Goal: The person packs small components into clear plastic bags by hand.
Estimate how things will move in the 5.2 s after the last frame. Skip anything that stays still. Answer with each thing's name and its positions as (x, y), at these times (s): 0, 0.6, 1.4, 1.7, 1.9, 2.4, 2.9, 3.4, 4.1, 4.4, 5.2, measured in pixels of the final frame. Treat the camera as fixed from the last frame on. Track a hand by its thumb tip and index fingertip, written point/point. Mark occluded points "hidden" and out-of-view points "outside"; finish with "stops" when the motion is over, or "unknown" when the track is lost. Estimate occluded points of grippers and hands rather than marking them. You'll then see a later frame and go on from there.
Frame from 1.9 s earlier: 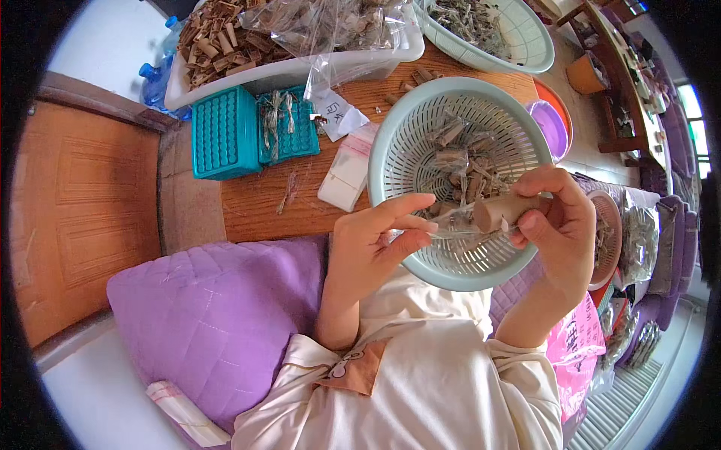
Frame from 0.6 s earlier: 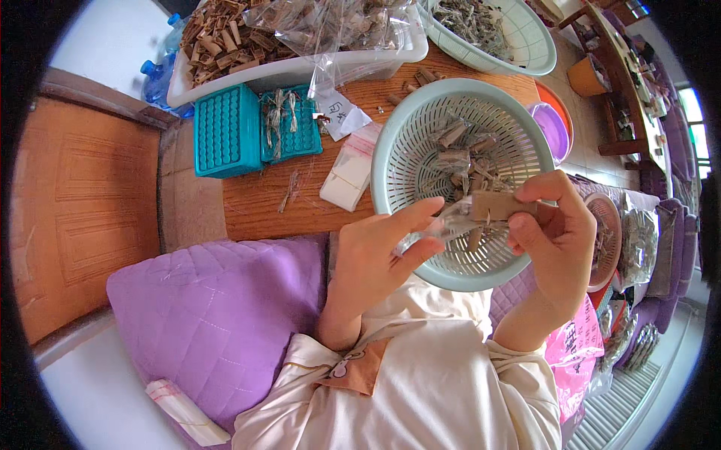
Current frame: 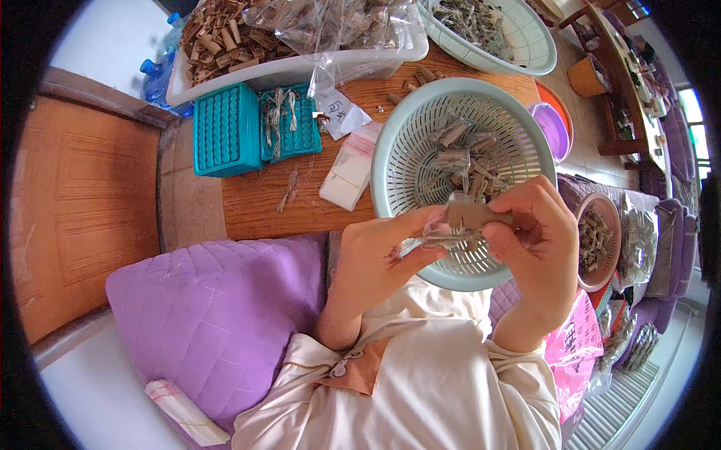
brown cylindrical component: (480, 216) (495, 208) (497, 203) (499, 202) (480, 219) (476, 217) (473, 217) (452, 229) (422, 215) (416, 221) (407, 228)
small clear plastic bag: (434, 233) (443, 220) (442, 224) (443, 223) (436, 228) (436, 224) (451, 223) (433, 237) (436, 213) (432, 210) (419, 223)
left hand: (443, 253)/(438, 204) (436, 243)/(426, 202) (443, 246)/(433, 207) (441, 249)/(432, 208) (444, 243)/(433, 204) (449, 245)/(437, 193) (449, 246)/(443, 205) (451, 251)/(447, 210) (431, 226)/(424, 184) (423, 219)/(416, 183) (376, 191)/(372, 181)
right hand: (488, 230)/(499, 212) (503, 221)/(515, 201) (504, 220)/(516, 200) (506, 219)/(520, 201) (492, 230)/(502, 210) (482, 225)/(489, 208) (486, 210)/(492, 201) (460, 230)/(471, 212) (424, 241)/(424, 212) (472, 206)/(450, 169) (436, 204)/(422, 195)

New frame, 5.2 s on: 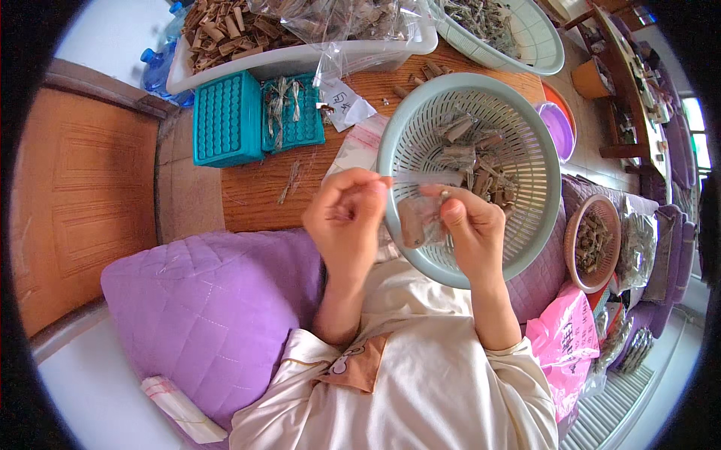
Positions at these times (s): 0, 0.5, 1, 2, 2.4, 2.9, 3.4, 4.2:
brown cylindrical component: (411, 223) (423, 228) (436, 234) (448, 263) (460, 230) hidden hidden hidden
small clear plastic bag: (424, 218) (428, 244) (442, 229) (462, 255) (465, 225) (482, 130) hidden hidden
brown cylindrical component: hidden hidden hidden hidden hidden (448, 212) (447, 211) (490, 153)
small clear plastic bag: hidden hidden hidden hidden hidden hidden (348, 162) (310, 148)
left hand: (380, 184)/(376, 174) (426, 211)/(433, 193) (320, 169)/(317, 161) (432, 227)/(431, 213) (428, 218)/(420, 210) (344, 151)/(331, 147) (342, 158)/(331, 163) (327, 155)/(328, 152)
right hand: (441, 200)/(426, 190) (433, 218)/(430, 193) (457, 228)/(452, 211) (499, 222)/(484, 236) (464, 209)/(501, 222) (486, 175)/(482, 149) (459, 220)/(457, 204) (514, 158)/(488, 151)

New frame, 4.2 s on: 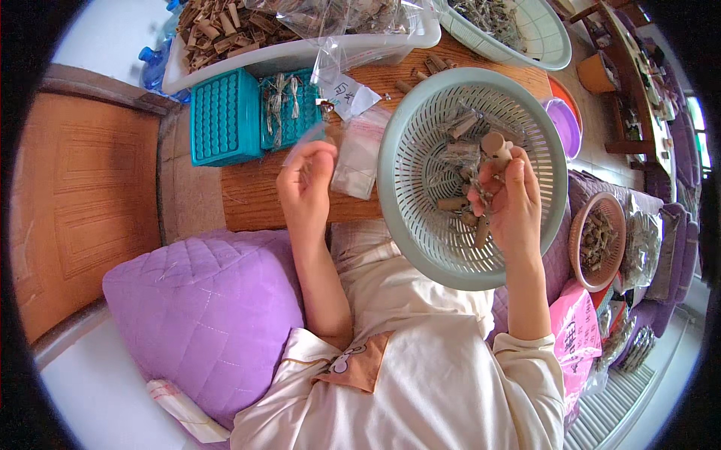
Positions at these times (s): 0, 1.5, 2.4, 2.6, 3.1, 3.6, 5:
brown cylindrical component: (496, 152) (480, 180) (452, 215) (436, 217) (421, 225) (443, 252) (454, 233)
small clear plastic bag: (309, 146) (433, 206) (425, 227) (430, 221) (435, 210) (453, 259) (460, 230)
left hand: (327, 153)/(328, 149) (436, 230)/(419, 191) (446, 240)/(433, 192) (441, 234)/(428, 185) (432, 215)/(417, 166) (430, 233)/(445, 217) (364, 189)/(365, 180)
right hand: (520, 157)/(493, 149) (486, 197)/(503, 175) (452, 224)/(461, 212) (448, 223)/(456, 194) (449, 208)/(442, 179) (445, 235)/(439, 194) (471, 230)/(462, 200)

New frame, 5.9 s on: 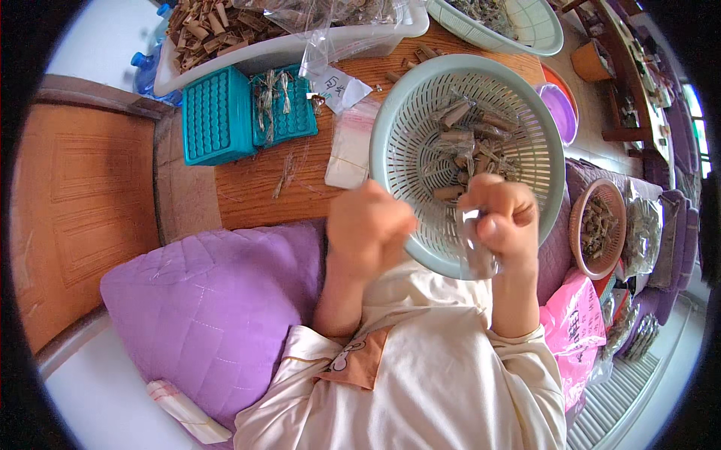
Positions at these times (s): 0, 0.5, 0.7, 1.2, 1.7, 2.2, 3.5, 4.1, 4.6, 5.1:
small clear plastic bag: (478, 243) (495, 107) hidden hidden hidden hidden hidden hidden hidden hidden
brown cylindrical component: hidden (482, 220) (480, 221) (502, 204) (512, 166) (491, 174) (446, 228) (424, 208) (430, 220) (438, 227)
small clear plastic bag: hidden hidden (350, 146) (344, 140) (412, 172) (433, 181) (428, 234) (436, 202) (437, 212) (445, 220)
left hand: (419, 218)/(410, 211) (325, 135)/(323, 142) (341, 143)/(327, 141) (335, 137)/(326, 140) (417, 204)/(399, 166) (423, 207)/(406, 171) (445, 245)/(442, 207) (436, 197)/(431, 164) (425, 192)/(405, 157) (418, 205)/(433, 195)
right hand: (473, 229)/(503, 234) (522, 157)/(523, 134) (487, 235)/(481, 219) (501, 227)/(512, 215) (515, 189)/(521, 159) (530, 183)/(514, 159) (465, 229)/(454, 211) (488, 232)/(444, 183) (442, 199)/(433, 194) (440, 220)/(436, 199)

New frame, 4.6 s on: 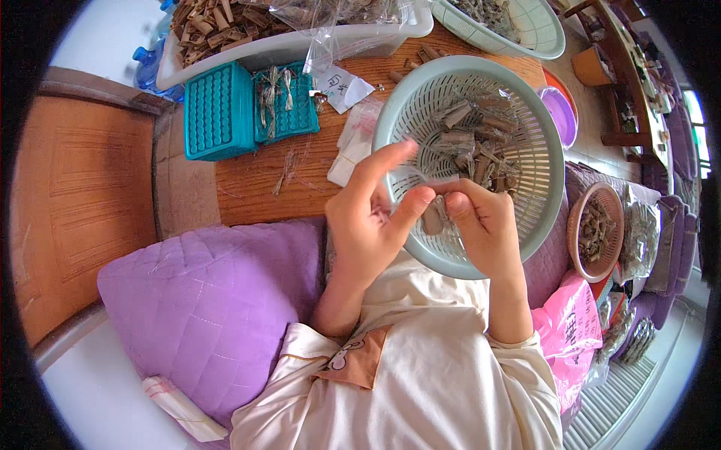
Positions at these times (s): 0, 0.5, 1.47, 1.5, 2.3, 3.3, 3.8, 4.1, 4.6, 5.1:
brown cylindrical component: (430, 217) (438, 225) (454, 241) (460, 242) (458, 112) stops
small clear plastic bag: (437, 209) (445, 217) (463, 235) (468, 236) (452, 112) stops
brown cylindrical component: hidden hidden hidden hidden (506, 202) (547, 170) (531, 156) (487, 153) (473, 154) (449, 166)
small clear plastic bag: hidden hidden hidden hidden (354, 144) (314, 133) (493, 220) (486, 234) (430, 199) (409, 172)
left hand: (426, 190)/(406, 154) (418, 203)/(433, 193) (430, 199)/(425, 203) (433, 199)/(428, 201) (342, 139)/(329, 134) (333, 148)/(340, 142) (467, 245)/(457, 182) (462, 230)/(468, 193) (427, 198)/(431, 196) (417, 174)/(423, 169)
right hand: (441, 197)/(433, 193) (440, 218)/(436, 197) (488, 205)/(461, 196) (497, 200)/(471, 191) (514, 154)/(508, 134) (552, 194)/(547, 171) (550, 195)/(535, 164) (497, 202)/(486, 161) (493, 175)/(483, 140) (458, 189)/(457, 151)

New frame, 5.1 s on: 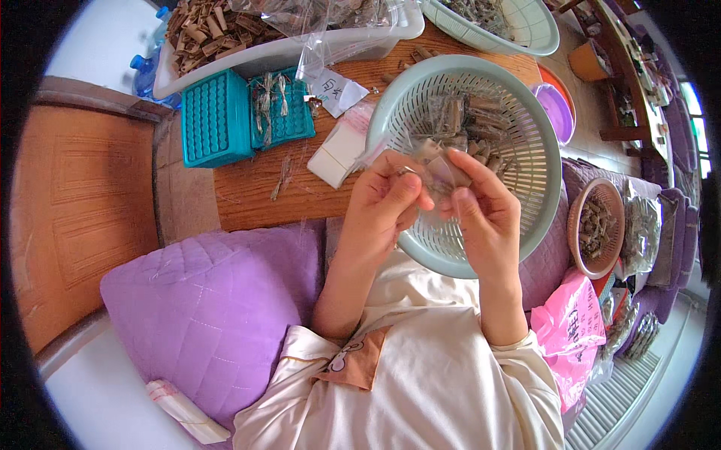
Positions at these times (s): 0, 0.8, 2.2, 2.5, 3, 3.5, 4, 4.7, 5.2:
brown cylindrical component: (443, 168) (521, 207) (476, 188) (464, 206) (425, 195) (403, 219) (415, 215) (424, 217) (430, 218)
small clear plastic bag: (403, 174) (449, 192) (434, 205) (434, 218) (437, 213) (424, 207) (437, 197) (432, 234) (435, 216)
left hand: (411, 176)/(417, 171) (445, 219)/(426, 181) (446, 232)/(434, 188) (452, 240)/(442, 198) (435, 215)/(437, 180) (411, 198)/(410, 163) (420, 204)/(420, 165) (425, 201)/(431, 186) (316, 153)/(316, 144)
right hand: (453, 190)/(451, 152) (553, 208)/(542, 178) (508, 186)/(494, 163) (490, 209)/(480, 183) (443, 187)/(441, 164) (423, 221)/(416, 190) (429, 209)/(458, 152) (432, 206)/(424, 180) (446, 214)/(436, 198)

